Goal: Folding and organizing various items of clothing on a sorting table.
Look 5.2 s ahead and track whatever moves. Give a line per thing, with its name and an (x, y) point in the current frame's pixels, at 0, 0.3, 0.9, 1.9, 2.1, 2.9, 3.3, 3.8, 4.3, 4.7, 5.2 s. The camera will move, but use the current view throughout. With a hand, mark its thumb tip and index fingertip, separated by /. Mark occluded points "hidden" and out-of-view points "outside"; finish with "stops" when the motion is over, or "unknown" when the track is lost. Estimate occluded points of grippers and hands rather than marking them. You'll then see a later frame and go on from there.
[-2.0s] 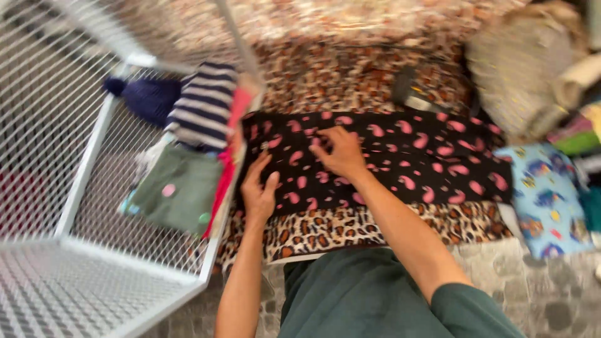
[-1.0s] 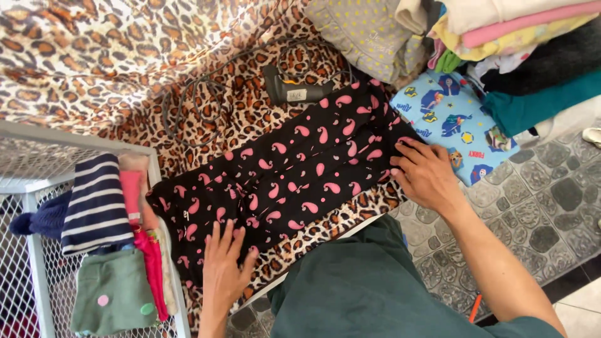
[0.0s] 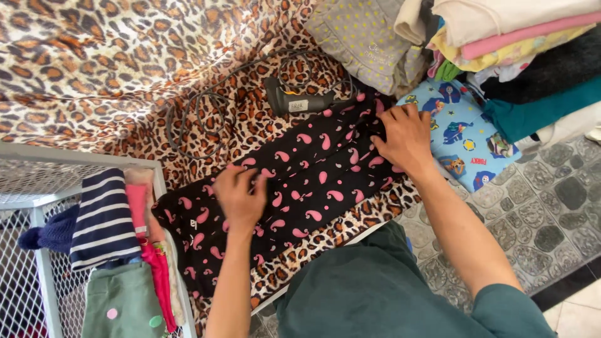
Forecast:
black shirt with pink paisley print: (282, 188) (285, 187) (288, 185) (288, 185) (285, 184) (281, 188) (268, 196) (280, 198) (261, 196) (264, 197) (261, 204)
left hand: (268, 172)/(257, 169) (304, 171)/(305, 167) (323, 172)/(311, 144) (355, 175)/(336, 146) (354, 174)/(336, 146) (355, 172)/(334, 140) (330, 149)/(305, 130) (325, 127)/(324, 115) (311, 122)/(306, 113) (313, 135)/(301, 114) (343, 143)/(344, 119)
right hand: (376, 131)/(381, 116) (399, 106)/(394, 108) (331, 147)/(339, 116) (356, 132)/(350, 112) (367, 122)/(395, 99) (377, 127)/(372, 115) (360, 187)/(372, 145) (393, 177)/(397, 160) (353, 182)/(354, 175) (347, 185)/(356, 173) (333, 205)/(340, 172)

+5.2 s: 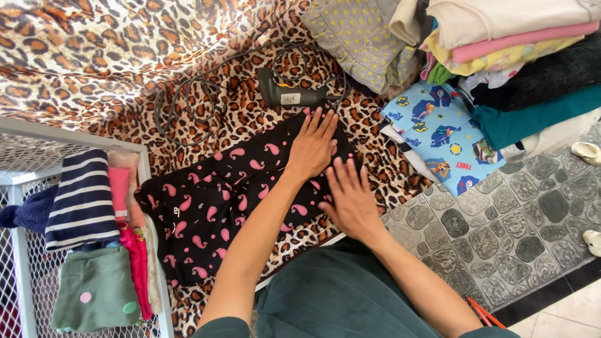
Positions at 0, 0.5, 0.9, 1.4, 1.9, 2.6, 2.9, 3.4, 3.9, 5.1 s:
black shirt with pink paisley print: (246, 197) (252, 191) (253, 196) (250, 195) (250, 195) (254, 196) (249, 195) (262, 192) (253, 194) (229, 196)
left hand: (334, 140)/(336, 115) (328, 135)/(328, 130) (328, 181)/(324, 168) (327, 142)/(334, 122) (337, 147)/(335, 119) (342, 202)/(342, 191) (345, 184)/(342, 173) (363, 104)/(363, 94) (288, 92)/(286, 87) (194, 182)/(184, 177)
right hand: (320, 203)/(329, 169) (331, 195)/(335, 188) (334, 185)/(335, 176) (312, 184)/(327, 151) (329, 202)/(330, 180) (359, 183)/(368, 175) (371, 172)/(380, 166) (406, 154)/(415, 150) (350, 185)/(350, 176) (295, 154)/(295, 145)

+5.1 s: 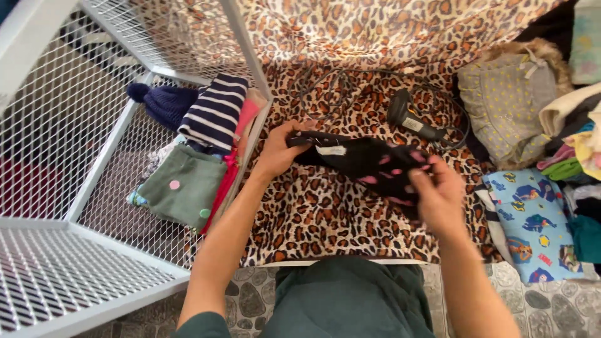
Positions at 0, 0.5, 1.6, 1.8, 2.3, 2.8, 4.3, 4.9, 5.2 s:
black shirt with pink paisley print: (366, 169) (361, 179) (339, 177) (339, 177) (339, 177) (339, 177) (339, 177) (359, 177) (360, 184)
left hand: (315, 142)/(311, 134) (322, 180)/(293, 169) (340, 199)/(332, 171) (317, 188)/(305, 165) (230, 194)/(201, 172) (210, 190)/(200, 171) (209, 189)/(193, 177) (321, 220)/(307, 202) (311, 231)/(302, 217)
right hand: (415, 172)/(418, 165) (402, 182)/(420, 180) (356, 187)/(371, 160) (344, 167)/(356, 145) (232, 184)/(199, 168) (222, 169)/(208, 169) (222, 183)/(202, 168) (402, 217)/(420, 205) (402, 234)/(413, 220)

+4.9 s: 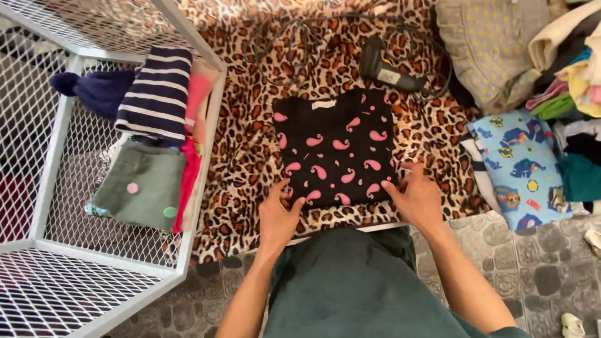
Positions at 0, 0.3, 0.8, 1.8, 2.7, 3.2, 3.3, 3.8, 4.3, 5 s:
black shirt with pink paisley print: (335, 150) (337, 158) (341, 157) (343, 165) (338, 134) stops
left hand: (303, 199)/(286, 182) (295, 212)/(283, 198) (301, 170)/(289, 168) (290, 199)/(303, 179) (293, 143)/(266, 121) (330, 139)/(330, 111) (330, 139)/(331, 111) (337, 138)/(332, 112) (334, 137)/(332, 110) (316, 168)/(307, 128)
right hand: (387, 182)/(405, 167) (388, 200)/(399, 184) (371, 160)/(380, 157) (395, 211)/(383, 163) (390, 133)/(401, 115) (327, 138)/(339, 110) (327, 139)/(339, 113) (332, 147)/(342, 120) (322, 150)/(333, 118) (350, 158)/(366, 113)

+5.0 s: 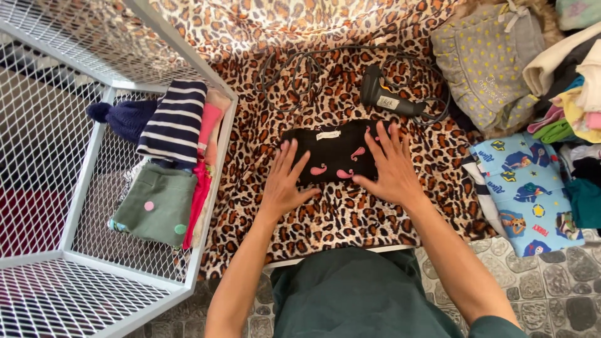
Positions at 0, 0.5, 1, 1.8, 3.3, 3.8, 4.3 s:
black shirt with pink paisley print: (338, 152) (338, 152) (338, 152) (96, 189) hidden hidden hidden
bundle of cream, pink and yellow folded clothes: (582, 108) (582, 108) (582, 108) hidden outside outside (469, 196)
left hand: (321, 189)/(309, 151) (299, 198)/(302, 180) (331, 191)/(329, 154) (136, 229)/(105, 196) (580, 176)/(599, 160) (589, 128)/outside (473, 201)/(523, 211)
right hand: (353, 177)/(366, 133) (381, 193)/(376, 165) (339, 191)/(342, 148) (149, 156)/(120, 159) (518, 195)/(529, 186) (548, 205)/(546, 180) (518, 244)/(510, 241)

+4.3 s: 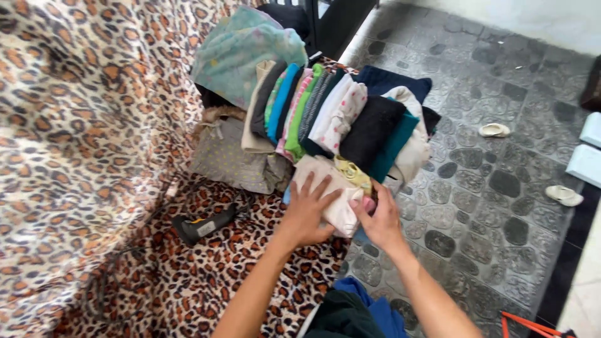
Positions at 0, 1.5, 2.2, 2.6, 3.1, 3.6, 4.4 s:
bundle of cream, pink and yellow folded clothes: (331, 192) (354, 152) stops
dark brown buttoned top: hidden (210, 288) (238, 312) (241, 293) (226, 328) (248, 294) (243, 302)
left hand: (321, 203)/(335, 184) (247, 294)/(235, 277) (219, 329)/(204, 326) (246, 329)/(234, 330) outside (244, 320)/(246, 317) outside
right hand: (358, 199)/(357, 201) outside/(219, 292) (244, 287)/(234, 263) (268, 287)/(271, 264) (247, 292)/(251, 281) (264, 293)/(256, 267) (284, 248)/(288, 229)

